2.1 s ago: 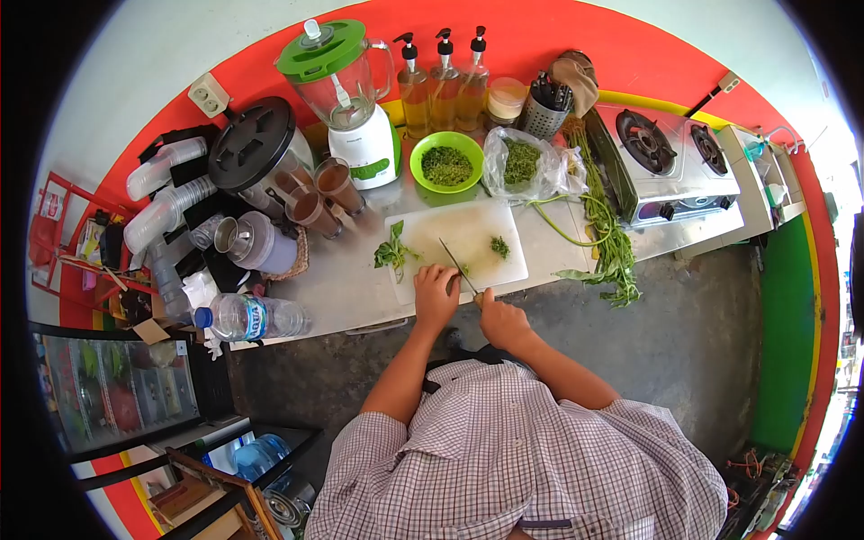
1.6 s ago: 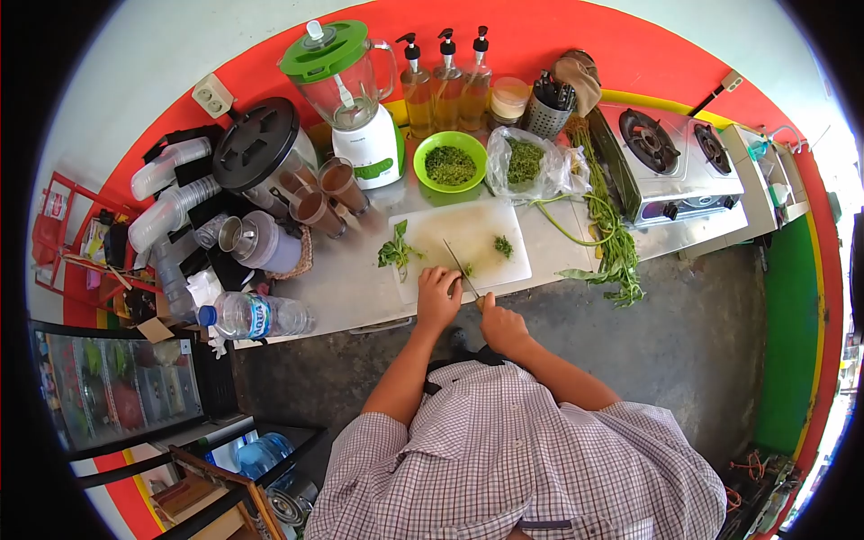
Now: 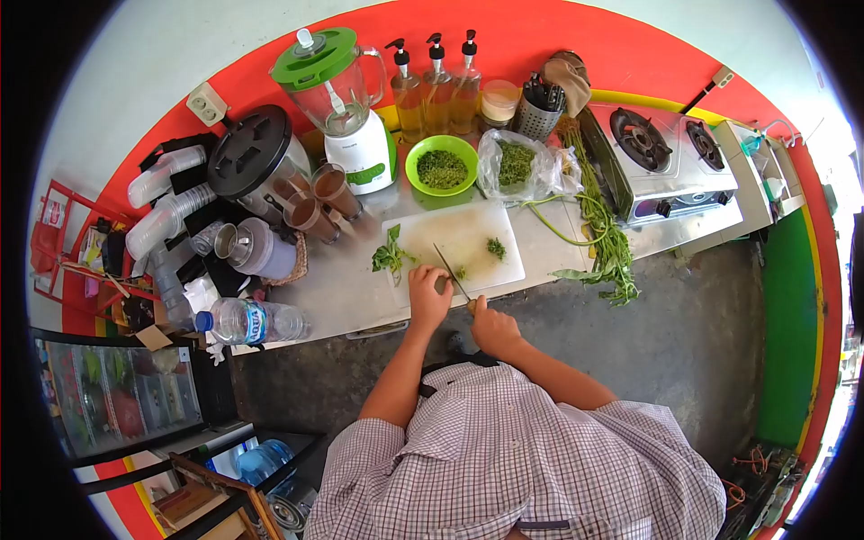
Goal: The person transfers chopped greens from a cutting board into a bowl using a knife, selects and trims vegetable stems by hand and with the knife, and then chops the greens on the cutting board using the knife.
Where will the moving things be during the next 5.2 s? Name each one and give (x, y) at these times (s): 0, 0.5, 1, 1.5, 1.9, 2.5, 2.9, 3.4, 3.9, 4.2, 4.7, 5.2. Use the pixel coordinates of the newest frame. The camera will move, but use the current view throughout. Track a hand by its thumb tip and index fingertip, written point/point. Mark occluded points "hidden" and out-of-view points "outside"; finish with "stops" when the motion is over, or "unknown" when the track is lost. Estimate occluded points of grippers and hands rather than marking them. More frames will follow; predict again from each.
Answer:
kitchen knife: (456, 279) (455, 280) (448, 278) (482, 263) (489, 266) (478, 279) (477, 280) (477, 277) (492, 260) (492, 264) (473, 268) (468, 269)
small clump of chopped greens: (459, 274) (459, 274) (459, 274) (484, 259) (490, 257) hidden hidden hidden hidden hidden hidden hidden
small bunch of green leaves: (382, 258) (382, 258) (382, 258) (382, 258) (382, 258) (382, 258) (381, 257) (376, 266) (367, 271) (388, 255) (450, 274) (450, 278)
left hand: (447, 282)/(446, 276) (448, 283)/(446, 278) (432, 280)/(425, 274) (434, 285)/(433, 283) (438, 284)/(437, 282) (430, 287)/(430, 283) (401, 275)/(394, 268) (379, 273)/(377, 270) (356, 268)/(358, 268) (398, 243)/(400, 245) (461, 270)/(458, 266) (458, 271)/(458, 267)
right hand: (479, 323)/(486, 302) (476, 322)/(485, 301) (467, 319)/(478, 306) (492, 301)/(506, 299) (497, 304)/(511, 301) (493, 312)/(506, 308) (490, 312)/(503, 312) (489, 308)/(502, 305) (501, 293)/(514, 291) (504, 296)/(515, 294) (485, 303)/(497, 297) (480, 303)/(495, 296)

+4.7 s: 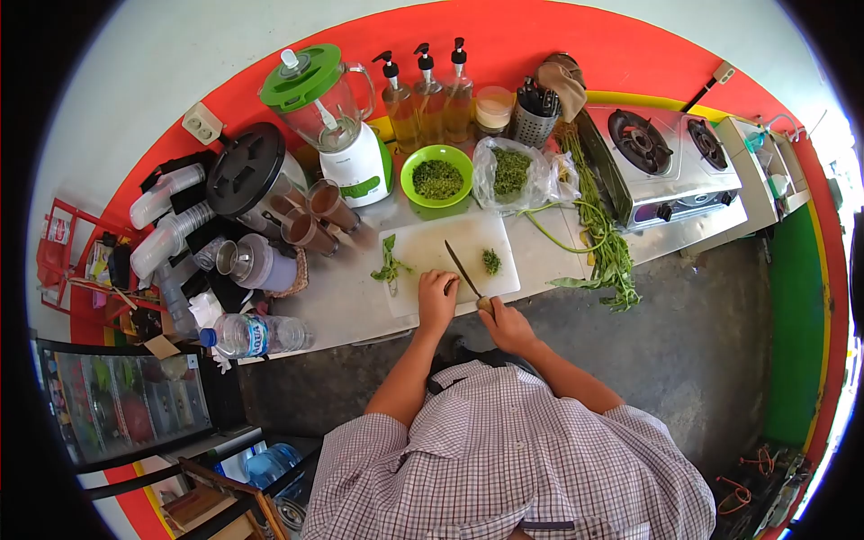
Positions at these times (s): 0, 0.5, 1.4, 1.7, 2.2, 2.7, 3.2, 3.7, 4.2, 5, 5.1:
kitchen knife: (468, 279) (464, 280) (463, 283) (462, 285) (461, 285) (458, 283) (456, 286) stops
left hand: (457, 281)/(454, 278) (454, 283)/(454, 278) (444, 292)/(449, 280) (444, 292)/(448, 283) (445, 288)/(445, 284) (441, 288)/(445, 285) (442, 288)/(444, 284) stops
right hand: (481, 314)/(493, 307) (476, 315)/(491, 306) (475, 319)/(490, 311) (474, 324)/(491, 315) (471, 325)/(487, 313) (471, 323)/(487, 309) (470, 327)/(486, 306) (468, 326)/(484, 314) stops

